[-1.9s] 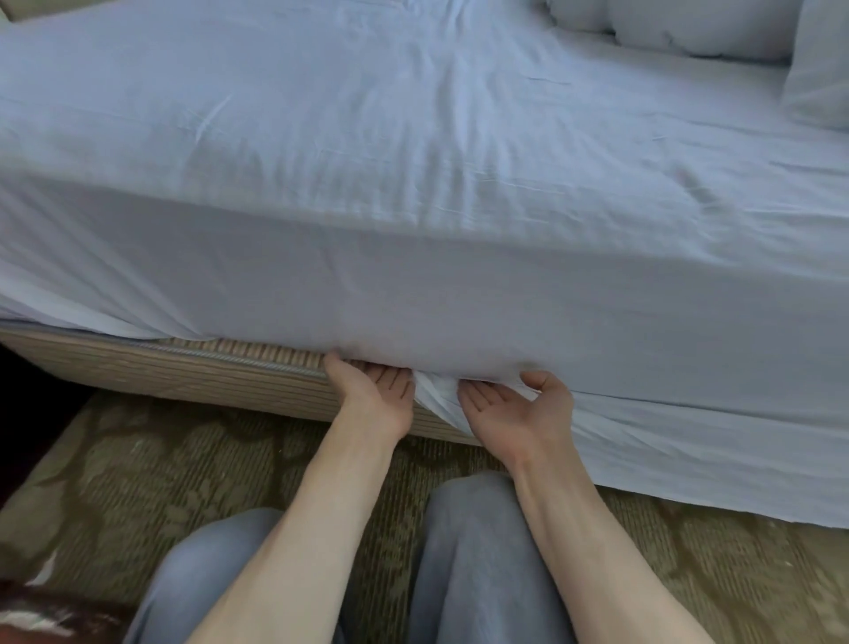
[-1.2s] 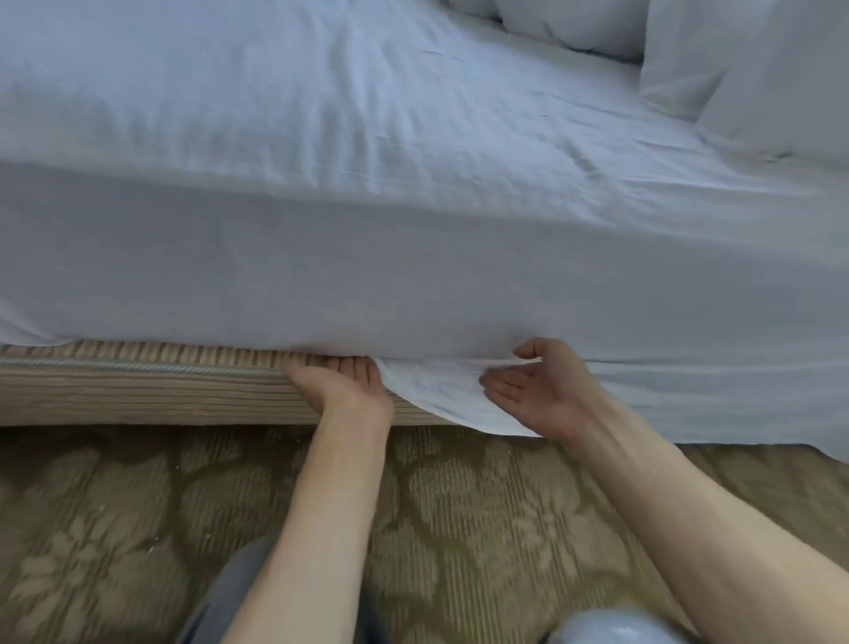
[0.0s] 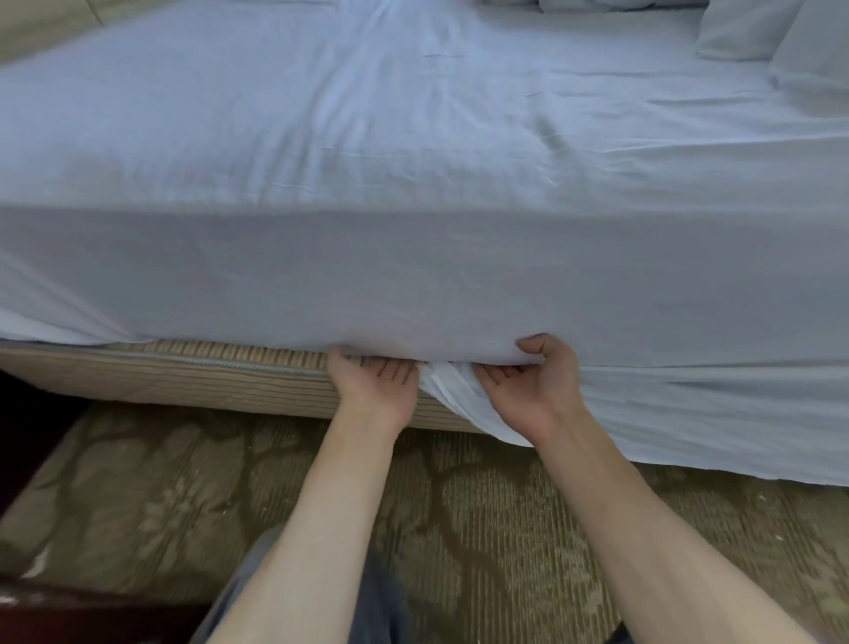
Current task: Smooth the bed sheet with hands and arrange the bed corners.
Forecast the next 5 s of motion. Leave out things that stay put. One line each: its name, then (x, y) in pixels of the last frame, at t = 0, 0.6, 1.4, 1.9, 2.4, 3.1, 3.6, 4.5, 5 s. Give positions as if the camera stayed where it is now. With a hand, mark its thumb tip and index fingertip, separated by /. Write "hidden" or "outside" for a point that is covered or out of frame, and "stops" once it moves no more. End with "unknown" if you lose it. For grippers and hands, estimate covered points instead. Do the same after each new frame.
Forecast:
white bed sheet: (444, 212) (434, 213) (437, 224) (430, 218) (408, 225) (530, 229) (544, 214) (561, 227) (581, 231)
left hand: (356, 327)/(390, 329) (358, 326)/(408, 313) (385, 332)/(441, 339) (414, 328)/(454, 329) (265, 351)/(293, 337) (462, 343)/(497, 367) (459, 338)/(508, 333) (480, 349)/(533, 359) (488, 340)/(540, 333)
right hand: (511, 347)/(501, 330) (497, 350)/(487, 333) (526, 362)/(512, 354) (495, 367)/(482, 338) (426, 470)/(379, 411) (596, 375)/(577, 373) (641, 358)/(604, 346) (717, 347)/(652, 345) (693, 348)/(651, 340)

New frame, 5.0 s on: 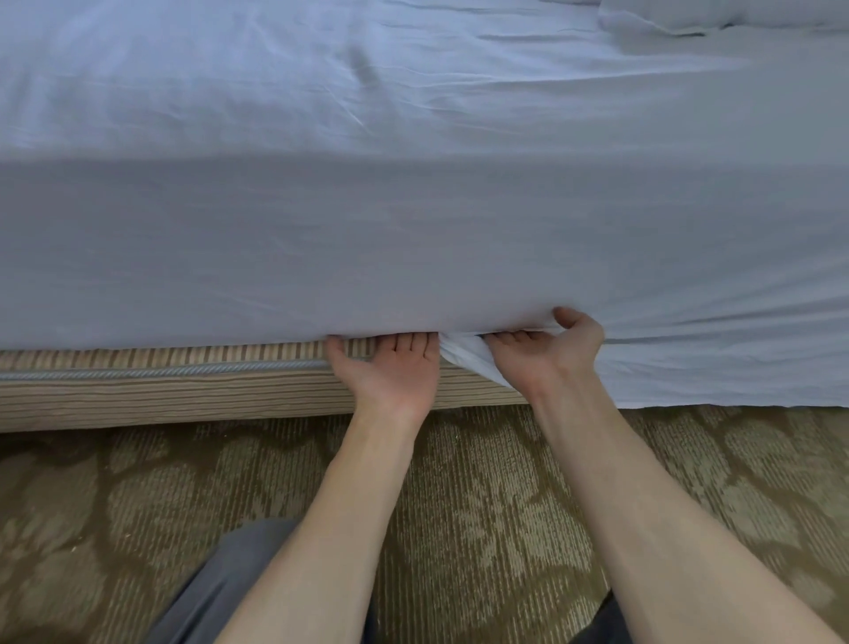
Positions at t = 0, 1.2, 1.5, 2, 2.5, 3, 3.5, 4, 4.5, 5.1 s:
white bed sheet: (431, 186) (491, 181) (503, 185) (482, 187) (518, 183) (495, 176) (521, 178) (538, 198) (592, 212) (681, 239)
left hand: (344, 313)/(406, 300) (391, 322)/(457, 330) (406, 309)/(458, 295) (421, 309)/(458, 294) (461, 344)/(505, 339) (468, 314)/(513, 295) (466, 315)/(513, 299) (477, 321)/(511, 305) (514, 305)/(524, 291) (581, 323)/(588, 324)
right hand: (545, 301)/(513, 297) (591, 282)/(545, 292) (595, 290)/(542, 295) (579, 305)/(546, 296) (632, 310)/(587, 319) (643, 305)/(604, 294) (648, 306)/(603, 301) (672, 300)/(597, 304) (655, 312)/(604, 292) (725, 329)/(717, 311)

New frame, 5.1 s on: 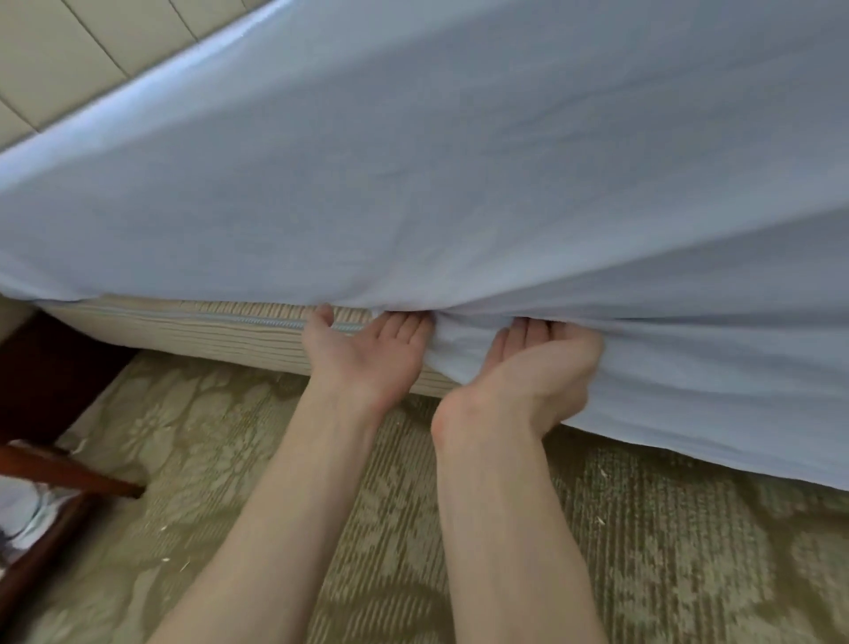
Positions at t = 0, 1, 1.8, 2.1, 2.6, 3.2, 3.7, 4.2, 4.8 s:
white bed sheet: (478, 186) (452, 148) (463, 141) (459, 141) (526, 132) (506, 125) (494, 137) (482, 135) (509, 130)
left hand: (341, 288)/(411, 298) (356, 279)/(410, 256) (453, 301)/(460, 313) (467, 294)/(470, 299) (474, 326)/(481, 337) (456, 304)/(462, 303) (449, 309)/(459, 307) (356, 249)/(409, 228) (385, 254)/(431, 234)
right hand: (555, 312)/(539, 285) (546, 289)/(537, 260) (559, 328)/(549, 344) (563, 300)/(551, 338) (682, 288)/(656, 326) (556, 306)/(536, 310) (568, 318)/(550, 342) (534, 284)/(537, 279) (557, 270)/(542, 274)

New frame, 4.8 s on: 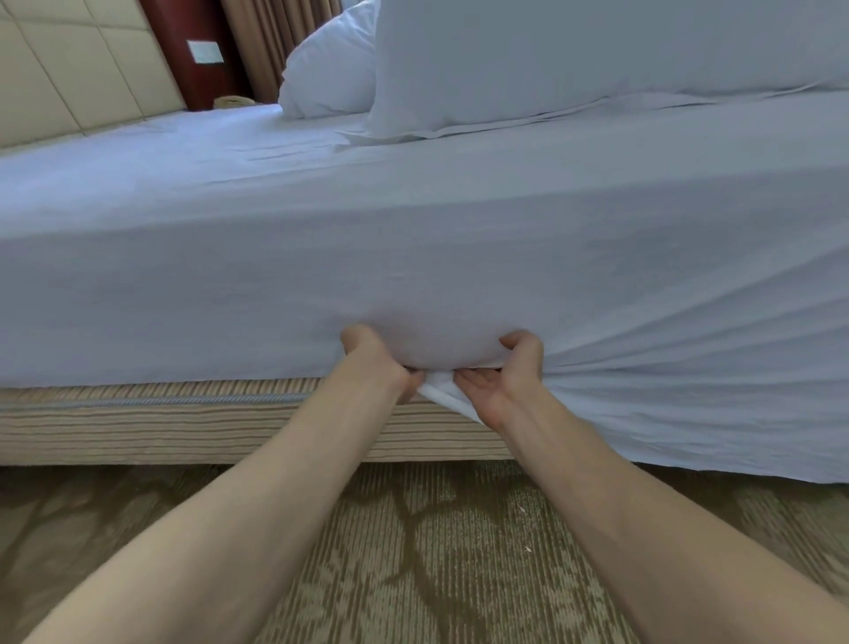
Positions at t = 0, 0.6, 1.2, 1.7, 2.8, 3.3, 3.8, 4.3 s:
white bed sheet: (458, 252) (430, 252) (441, 255) (440, 255) (459, 249) (457, 257) (481, 252) (566, 256)
left hand: (367, 329)/(399, 315) (338, 340)/(391, 329) (373, 347)/(397, 347) (349, 336)/(393, 329) (434, 365)/(433, 364) (432, 371)/(433, 376) (511, 372)/(509, 374) (561, 390)/(542, 377)
right hand: (494, 337)/(478, 343) (481, 321)/(463, 319) (477, 350)/(470, 349) (486, 338)/(467, 332) (515, 364)/(512, 366) (525, 362)/(522, 379) (548, 364)/(545, 378) (690, 331)/(676, 338)

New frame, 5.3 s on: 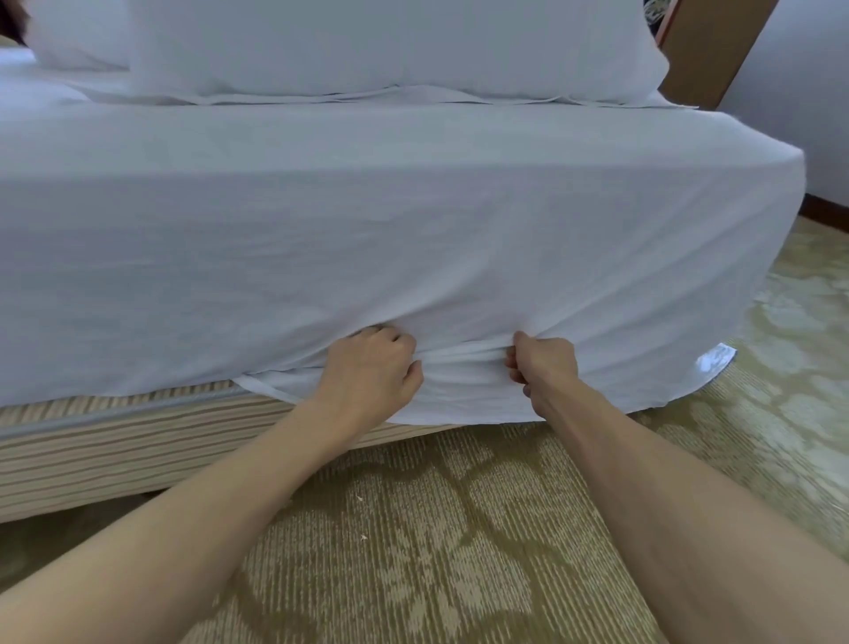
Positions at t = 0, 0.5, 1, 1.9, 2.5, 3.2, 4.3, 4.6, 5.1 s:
white bed sheet: (378, 239) (356, 243) (351, 243) (325, 248) (313, 244) (300, 245) (306, 243) (292, 240) (314, 239)
left hand: (411, 361)/(393, 366) (387, 388)/(368, 347) (389, 373)/(362, 341) (303, 428)/(292, 369) (340, 389)/(309, 357) (349, 403)/(318, 370) (330, 377)/(298, 364) (330, 405)/(293, 360) (319, 394)/(299, 390)
right hand: (521, 342)/(509, 354) (403, 402)/(403, 360) (395, 372)/(389, 351) (392, 444)/(363, 394) (349, 390)/(351, 350) (355, 399)/(356, 360) (345, 411)/(340, 360) (345, 404)/(358, 363) (335, 394)/(351, 351)

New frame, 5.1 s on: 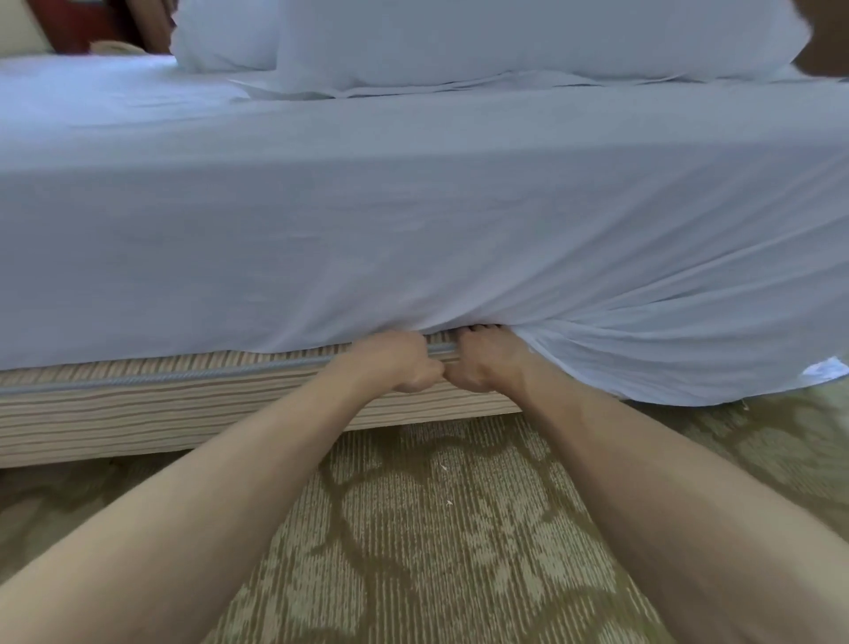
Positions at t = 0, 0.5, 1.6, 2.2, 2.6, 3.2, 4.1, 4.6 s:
white bed sheet: (431, 219) (407, 212) (588, 223) (582, 208) (587, 213) (625, 216) (663, 219) (689, 216)
left hand: (433, 362)/(410, 357) (532, 386)/(509, 326) (592, 358)/(572, 324) (616, 337)/(607, 317) (604, 338)/(615, 323) (640, 305)/(625, 311) (699, 296)/(683, 291) (719, 294)/(706, 285)
right hand: (441, 364)/(453, 327) (577, 382)/(569, 336) (577, 352)/(563, 317) (693, 291)/(677, 273) (736, 259)/(741, 262) (741, 272)/(753, 280) outside outside

